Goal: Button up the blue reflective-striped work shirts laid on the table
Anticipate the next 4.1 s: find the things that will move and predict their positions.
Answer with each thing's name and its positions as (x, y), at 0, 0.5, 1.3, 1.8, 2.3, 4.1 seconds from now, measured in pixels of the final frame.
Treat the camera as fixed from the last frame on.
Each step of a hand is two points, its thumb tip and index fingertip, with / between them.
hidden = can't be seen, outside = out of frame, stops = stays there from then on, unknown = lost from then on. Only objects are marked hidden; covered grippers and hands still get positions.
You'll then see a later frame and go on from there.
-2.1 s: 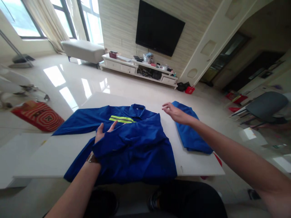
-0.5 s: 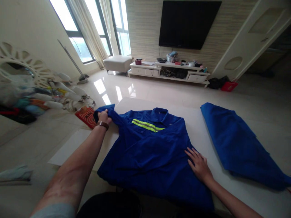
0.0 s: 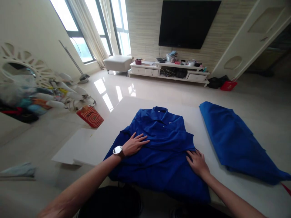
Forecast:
blue work shirt with reflective stripes: (156, 151) (156, 150) (155, 146) (158, 147) (175, 204) (173, 183)
left hand: (142, 145)/(150, 140) (136, 138)/(139, 130) (112, 155)/(105, 149) unknown
right hand: (187, 156)/(184, 150) (187, 152)/(185, 147) (187, 145)/(186, 138) (216, 209)/(197, 190) (277, 208)/(261, 192) (227, 212)/(221, 205)

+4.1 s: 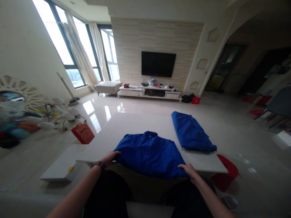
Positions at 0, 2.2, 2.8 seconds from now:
blue work shirt with reflective stripes: (149, 156) (190, 129) (158, 138)
folded blue work trousers: (191, 132) (177, 131) (140, 137)
left hand: (122, 150)/(122, 151) (108, 150)/(109, 143) (105, 152)/(106, 146)
right hand: (179, 165)/(178, 165) (181, 143)/(181, 137) (152, 161)/(150, 149)

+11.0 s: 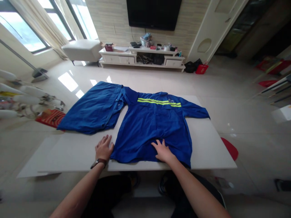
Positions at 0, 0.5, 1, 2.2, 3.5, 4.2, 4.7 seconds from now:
blue work shirt with reflective stripes: (155, 126) (156, 128) (157, 129) (156, 131) (158, 129) (159, 129) (161, 130)
right hand: (158, 157)/(151, 144) (155, 159)/(153, 151) (157, 162)/(151, 157) (151, 155)/(149, 157) (152, 156)/(150, 159) stops

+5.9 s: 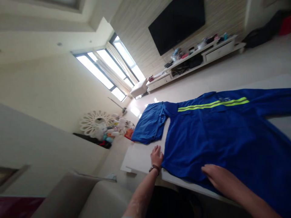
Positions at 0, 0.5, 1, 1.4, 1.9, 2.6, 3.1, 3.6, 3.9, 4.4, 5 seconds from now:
blue work shirt with reflective stripes: (218, 134) (212, 135) (207, 136) (210, 142) (207, 141) (209, 138) (204, 135) (198, 134) (198, 136) (197, 137) (198, 134)
left hand: (162, 154)/(162, 146) (162, 155)/(161, 147) (162, 154)/(161, 147) (162, 152)/(162, 146) (162, 149)/(160, 146) (213, 153)/(222, 166) (212, 150)/(215, 159) (211, 155)/(212, 160) (211, 155)/(212, 157) (211, 158)/(211, 163) (208, 158)/(207, 161)

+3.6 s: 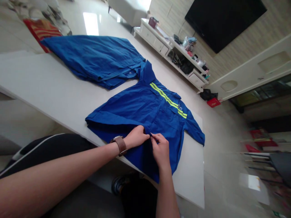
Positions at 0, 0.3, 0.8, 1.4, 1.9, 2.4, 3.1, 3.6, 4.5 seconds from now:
blue work shirt with reflective stripes: (155, 116) (152, 117) (151, 117) (155, 116) (158, 119) (161, 120) (164, 123) stops
left hand: (148, 136)/(146, 140) (147, 136)/(147, 137) (146, 138)/(144, 141) (144, 137)/(142, 139) (142, 135)/(138, 136) (147, 135)/(141, 137) (149, 138)/(143, 141) (148, 140)/(145, 143) (150, 139)/(145, 140)
right hand: (152, 136)/(148, 134) (152, 134)/(150, 133) (152, 134)/(149, 136) (151, 134)/(147, 133) (146, 135)/(146, 134) (150, 133)/(149, 133) (153, 137)/(153, 138) (155, 137)/(156, 139) (154, 135)/(155, 133)

